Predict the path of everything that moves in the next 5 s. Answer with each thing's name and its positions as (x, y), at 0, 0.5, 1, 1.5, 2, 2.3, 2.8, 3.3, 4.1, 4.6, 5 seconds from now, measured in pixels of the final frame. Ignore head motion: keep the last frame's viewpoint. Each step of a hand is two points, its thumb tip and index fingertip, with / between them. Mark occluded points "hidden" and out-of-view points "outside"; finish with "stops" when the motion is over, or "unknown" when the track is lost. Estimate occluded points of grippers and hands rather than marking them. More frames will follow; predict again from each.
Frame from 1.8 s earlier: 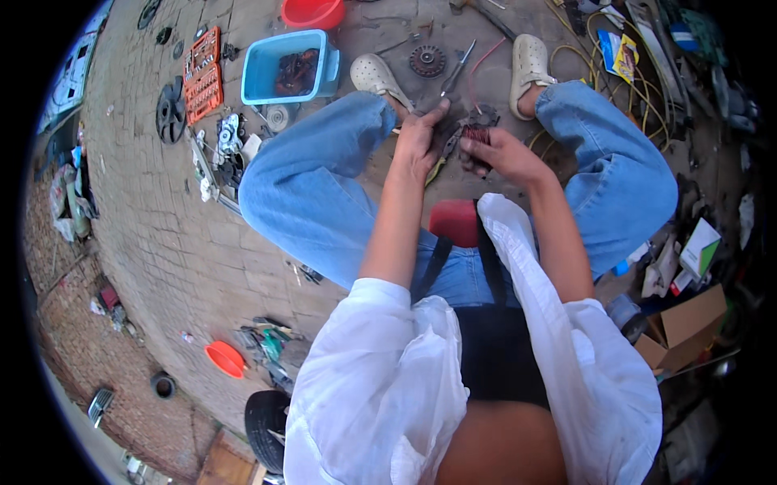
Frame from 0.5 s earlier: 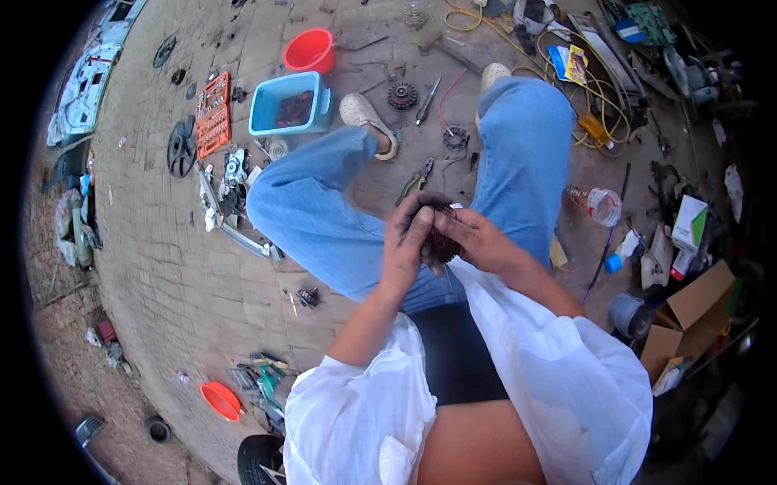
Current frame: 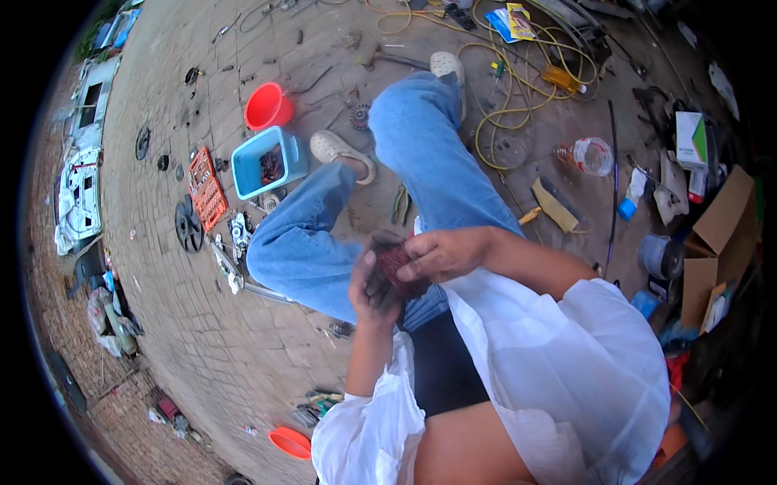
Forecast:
bundle of copper wire: (399, 267) (395, 245) (353, 233) (361, 208) (384, 175) (394, 168) (390, 180) (349, 204) (349, 204) (362, 198) (335, 199)
left hand: (366, 250)/(391, 234) (360, 232)/(381, 217) (298, 227)/(333, 209) (313, 197)/(342, 187) (182, 309)/(172, 315) (194, 352)/(190, 361) (163, 336)/(150, 310) (268, 191)/(328, 144) (284, 183)/(335, 180) (313, 174)/(342, 168) (274, 188)/(320, 188)
right hand: (405, 269)/(391, 279) (397, 246)/(385, 251) (358, 262)/(367, 213) (362, 216)/(373, 200) (395, 158)/(390, 187) (405, 159)/(399, 193) (400, 163)/(392, 196) (359, 204)/(362, 192) (355, 215)/(376, 185) (376, 228)/(360, 185) (355, 203)/(354, 158)

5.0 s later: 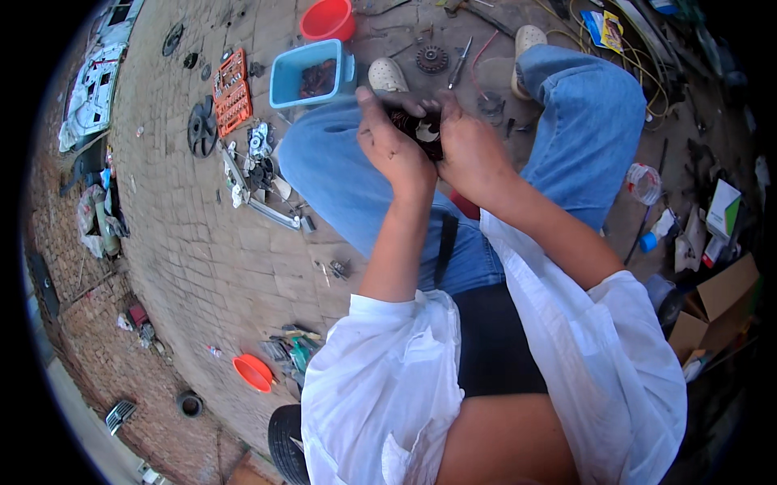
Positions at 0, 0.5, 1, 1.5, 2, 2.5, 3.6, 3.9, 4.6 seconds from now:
bundle of copper wire: (419, 131) (418, 132) (428, 144) (432, 125) (426, 144) (426, 144) (426, 123) (427, 126) (421, 144)
left hand: (355, 95)/(410, 113) (346, 88)/(397, 118) (387, 103)/(414, 120) (377, 96)/(422, 95) (358, 97)/(415, 124) (365, 107)/(406, 128) (352, 76)/(418, 96) (349, 71)/(420, 113) (335, 74)/(383, 124)
right hand: (434, 142)/(447, 95) (430, 135)/(435, 111) (438, 146)/(444, 136) (450, 146)/(457, 127) (445, 170)/(459, 149) (453, 155)/(454, 147) (431, 163)/(440, 131) (430, 168)/(440, 145) (430, 163)/(435, 153)

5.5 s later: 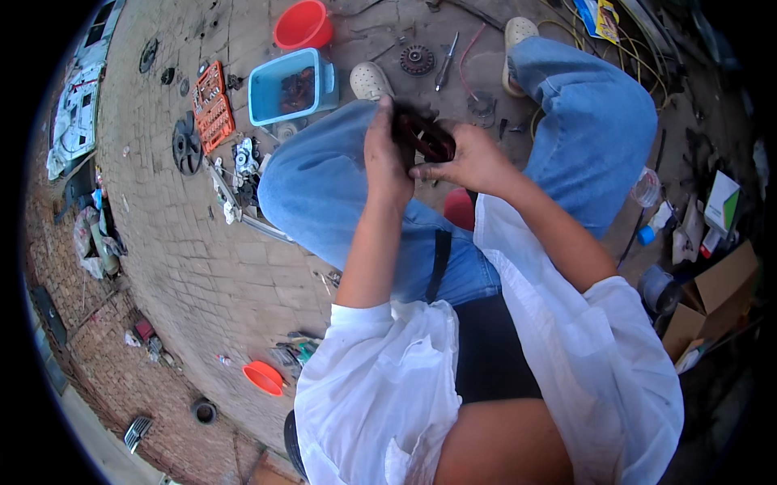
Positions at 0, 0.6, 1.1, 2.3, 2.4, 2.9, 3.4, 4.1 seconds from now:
bundle of copper wire: (425, 136) (449, 112) (452, 127) (439, 102) (439, 102) (439, 102) hidden hidden
round slotted motor rotor: (416, 59) (416, 59) (416, 59) (418, 61) (417, 61) (425, 45) (456, 38) (477, 93)
flathead screwdriver: (447, 62) (447, 62) (447, 62) (448, 56) (446, 57) (456, 23) outside outside
left hand: (381, 100)/(414, 106) (416, 94)/(435, 104) (420, 113)/(437, 122) (429, 71)/(404, 58) (427, 69)/(403, 59) (415, 45)/(417, 51) (432, 41)/(422, 43) (398, 74)/(446, 53)
right hand: (417, 178)/(427, 133) (458, 100)/(462, 113) (457, 113)/(465, 127) (436, 86)/(459, 84) (436, 86)/(457, 84) (455, 50)/(454, 55) (507, 28)/(510, 28) (548, 59)/(542, 54)

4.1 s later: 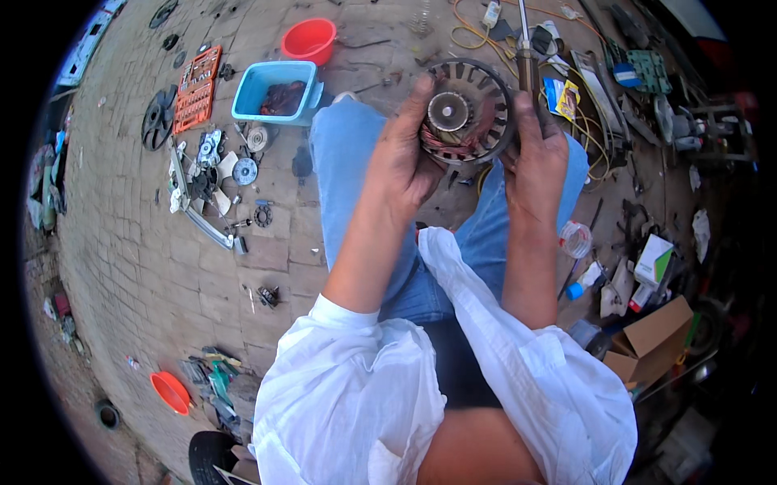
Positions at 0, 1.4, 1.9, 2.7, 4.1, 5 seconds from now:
round slotted motor rotor: (464, 112) (441, 123) (439, 121) (440, 122) (453, 128) (469, 143)
flathead screwdriver: (526, 51) (448, 70) (445, 68) (447, 62) (493, 39) (525, 35)
left hand: (418, 80)/(448, 81) (420, 103)/(437, 101) (418, 102)/(436, 99) (418, 109)/(438, 101) (400, 126)/(430, 102) (475, 201)/(440, 105)
right hand: (520, 96)/(515, 96) (473, 90)/(468, 104) (473, 88)/(463, 100) (483, 87)/(467, 97) (521, 96)/(498, 84) (547, 110)/(526, 88)

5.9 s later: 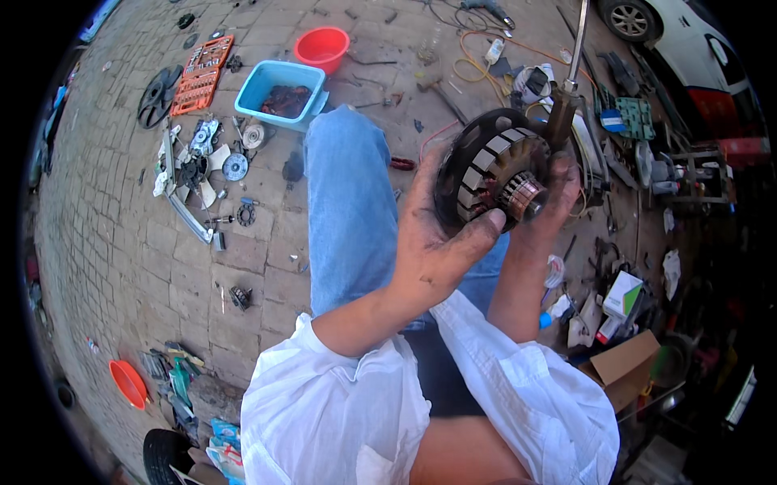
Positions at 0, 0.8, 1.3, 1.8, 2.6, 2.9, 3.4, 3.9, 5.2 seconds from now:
round slotted motor rotor: (498, 173) (481, 178) (478, 180) (452, 170) (417, 146) (420, 148) (409, 144) (418, 150) (427, 148)
flathead screwdriver: (569, 89) (556, 88) (548, 101) (586, 160) (553, 233) (548, 234) (523, 218) (490, 217) (523, 205)
left hand: (503, 219)/(469, 134) (452, 196)/(458, 136) (453, 201)/(455, 135) (416, 199)/(415, 121) (405, 177)/(383, 107) (404, 175)/(385, 110) (397, 165)/(379, 111) (389, 159)/(391, 119) (417, 157)/(406, 111)
right hand: (565, 163)/(546, 128) (546, 171)/(551, 145) (552, 183)/(553, 152) (586, 218)/(581, 184) (577, 266)/(598, 244) (571, 273)/(591, 245) (548, 261)/(564, 226) (514, 263)/(517, 231) (549, 247)/(559, 210)

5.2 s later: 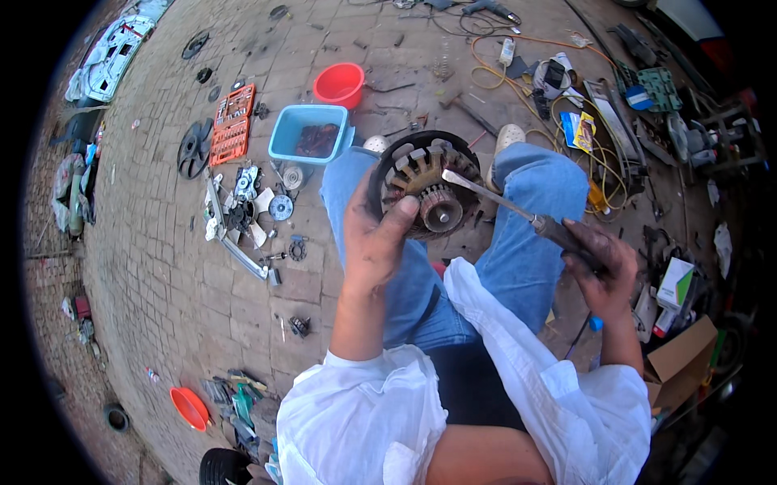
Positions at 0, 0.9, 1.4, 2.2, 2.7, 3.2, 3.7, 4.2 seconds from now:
round slotted motor rotor: (427, 187) (425, 199) (413, 196) (390, 195) (389, 195) (381, 201) (371, 202) (394, 223)
flathead screwdriver: (535, 222) (553, 251) (533, 259) (525, 235) (509, 240) (493, 230) (486, 228) (499, 228)
left hand: (415, 201)/(407, 153) (403, 204)/(400, 160) (390, 194)/(385, 157) (339, 183)/(369, 157) (350, 189)/(357, 163) (347, 195)/(349, 166) (337, 190)/(345, 172) (371, 198)/(381, 182)
right hand: (567, 260)/(571, 222) (591, 286)/(590, 241) (588, 307)/(586, 258) (566, 290)/(580, 240) (555, 285)/(561, 238) (529, 266)/(528, 230) (531, 261)/(528, 228) (538, 248)/(536, 219)

